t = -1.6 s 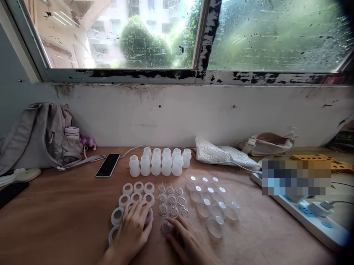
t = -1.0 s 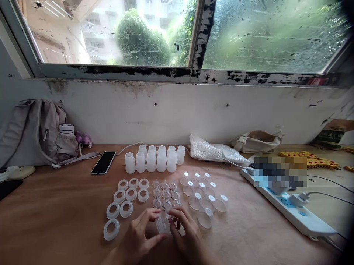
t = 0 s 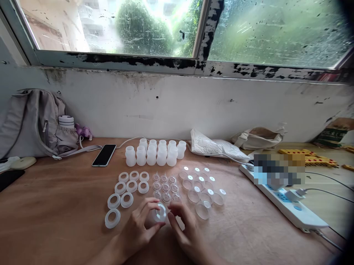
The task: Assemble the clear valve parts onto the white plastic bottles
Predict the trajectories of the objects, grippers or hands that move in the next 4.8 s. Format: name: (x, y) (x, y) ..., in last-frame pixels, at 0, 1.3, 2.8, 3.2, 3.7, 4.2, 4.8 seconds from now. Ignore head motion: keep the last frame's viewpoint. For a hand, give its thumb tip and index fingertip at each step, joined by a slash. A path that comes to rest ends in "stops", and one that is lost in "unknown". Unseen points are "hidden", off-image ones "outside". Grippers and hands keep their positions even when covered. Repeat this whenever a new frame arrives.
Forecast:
white plastic screw ring: (159, 213) (162, 212) (163, 212) (162, 212) (162, 215) (162, 220) (163, 217)
left hand: (159, 221)/(160, 211) (161, 215)/(164, 209) (162, 213)/(163, 208) (158, 217)/(161, 209) (159, 218)/(162, 214) (161, 215)/(159, 219) (158, 218)/(158, 218)
right hand: (171, 214)/(169, 209) (165, 213)/(163, 211) (165, 213)/(165, 212) (166, 216)/(164, 212) (165, 218)/(166, 216) (164, 215)/(166, 218) (165, 221)/(164, 208)

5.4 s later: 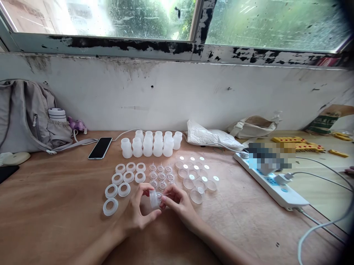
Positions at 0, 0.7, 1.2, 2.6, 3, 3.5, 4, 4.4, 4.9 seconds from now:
white plastic screw ring: (154, 199) (161, 197) (163, 194) (166, 195) (165, 196) (165, 193) (169, 197) (171, 196) (163, 191)
clear silicone nipple valve: (160, 198) (167, 196) (169, 193) (173, 193) (172, 195) (173, 191) (176, 195) (177, 193) (170, 189)
white plastic bottle: (127, 149) (127, 149) (121, 144) (145, 198) (145, 199) (146, 197) (153, 203) (152, 204) (144, 199)
clear plastic dome cap: (196, 197) (196, 197) (196, 197) (196, 197) (196, 197) (196, 197) (196, 197) (197, 193) (197, 187)
left hand: (155, 208)/(154, 191) (138, 170)/(134, 164) (127, 146)/(119, 143) (148, 204)/(149, 191) (148, 204)/(149, 191) (149, 202)/(150, 191) (153, 210)/(154, 195) (156, 213)/(154, 194) (151, 204)/(148, 188)
right hand: (162, 197)/(165, 197) (170, 190)/(175, 202) (171, 189)/(170, 194) (177, 188)/(185, 201) (174, 190)/(182, 201) (172, 196)/(168, 182) (170, 195)/(166, 191) (180, 189)/(178, 186) (193, 177)/(193, 178)

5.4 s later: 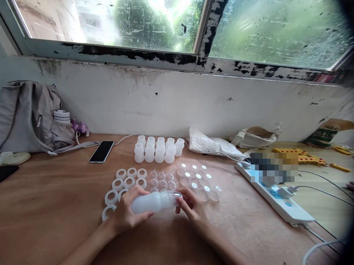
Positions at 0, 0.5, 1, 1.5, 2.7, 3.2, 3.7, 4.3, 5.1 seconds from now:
white plastic screw ring: (165, 201) (173, 212) (176, 218) (177, 213) (117, 140) (125, 145) stops
clear silicone nipple valve: (173, 199) (180, 211) (184, 216) (184, 211) (115, 136) (125, 141) stops
white plastic bottle: (148, 204) (153, 215) (156, 225) (159, 219) (123, 151) (127, 153) stops
clear plastic dome cap: (176, 199) (181, 212) (184, 217) (184, 212) (115, 136) (124, 141) stops
left hand: (150, 212)/(149, 197) (155, 226)/(156, 206) (156, 235)/(158, 212) (159, 229)/(161, 205) (129, 155)/(125, 149) (128, 157)/(126, 150) (131, 157)/(124, 147) (119, 211)/(116, 200) (131, 198)/(128, 192)
right hand: (177, 197)/(175, 197) (181, 198)/(176, 209) (187, 204)/(180, 216) (182, 198)/(178, 210) (170, 198)/(168, 208) (168, 201)/(166, 210) (167, 200)/(168, 208) (177, 195)/(175, 187) (176, 195)/(175, 193)

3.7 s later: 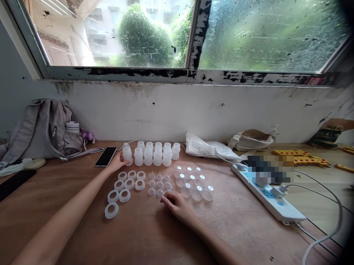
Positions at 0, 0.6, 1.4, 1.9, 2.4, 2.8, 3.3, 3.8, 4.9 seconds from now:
white plastic screw ring: (124, 195) (124, 195) (126, 196) (157, 190) (157, 202) (161, 200) (160, 200) (160, 202) (159, 206)
clear silicone nipple valve: (169, 193) (169, 193) (168, 193) (169, 191) (162, 201) (162, 199) (159, 199) (159, 200) (158, 203)
left hand: (131, 160)/(126, 152) (119, 207)/(118, 197) (130, 196)/(128, 191) (160, 197)/(157, 184) (157, 207)/(160, 193) (157, 206)/(161, 193) (158, 202)/(160, 195) (159, 203)/(160, 198) (159, 200)/(157, 204)
right hand: (162, 197)/(162, 205) (172, 194)/(171, 187) (171, 194)/(170, 192) (170, 195)/(169, 190) (165, 209)/(159, 198) (163, 198)/(161, 196) (159, 201)/(160, 196) (159, 200)/(161, 199) (158, 199)/(161, 206)

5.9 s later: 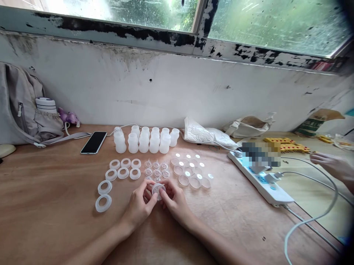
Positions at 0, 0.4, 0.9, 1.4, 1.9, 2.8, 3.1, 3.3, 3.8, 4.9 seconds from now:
white plastic screw ring: (158, 191) (157, 193) (157, 199) (153, 193) (154, 188) (156, 192) (158, 190) (157, 189) (160, 187) (162, 176)
clear silicone nipple valve: (158, 190) (157, 191) (157, 196) (157, 191) (158, 188) (161, 191) (163, 189) (162, 187) (165, 186) (167, 181)
white plastic bottle: (135, 130) (135, 130) (135, 130) (135, 130) (135, 130) (135, 130) (135, 130) (135, 130) (135, 131) (147, 189)
left hand: (158, 194)/(158, 187) (156, 194)/(156, 191) (157, 195)/(157, 197) (155, 189)/(157, 189) (156, 188)/(155, 182) (152, 199)/(162, 199) (151, 170)/(155, 166) (140, 128)/(138, 126) (140, 128)/(132, 128) (148, 194)/(149, 178)
right hand: (160, 189)/(158, 188) (160, 195)/(157, 192) (159, 193)/(160, 198) (162, 186)/(160, 177) (161, 188)/(160, 186) (163, 186)/(163, 192) (166, 184)/(166, 189) (165, 185)/(165, 190) (168, 183)/(167, 188) (170, 184)/(170, 181)

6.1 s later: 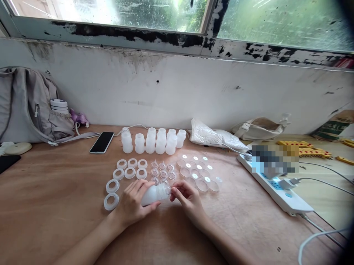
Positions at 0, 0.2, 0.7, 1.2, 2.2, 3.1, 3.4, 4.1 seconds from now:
white plastic screw ring: (163, 191) (163, 191) (164, 192) (162, 192) (164, 197) (168, 199) (167, 197) (171, 194)
clear silicone nipple valve: (169, 191) (169, 191) (170, 191) (169, 191) (170, 196) (174, 198) (174, 196) (177, 194)
white plastic bottle: (150, 194) (150, 194) (152, 195) (149, 195) (152, 199) (158, 201) (157, 200) (158, 198)
left hand: (157, 200)/(156, 184) (157, 201)/(156, 185) (160, 205)/(157, 183) (157, 202)/(155, 185) (161, 210)/(157, 188) (166, 216)/(161, 190) (164, 213)/(160, 188) (156, 202)/(156, 189)
right hand: (173, 188)/(173, 191) (173, 187)/(173, 191) (171, 190)/(170, 184) (169, 194)/(167, 187) (171, 188)/(178, 205) (166, 194)/(167, 198) (166, 192)/(167, 193) (168, 189)/(170, 196)

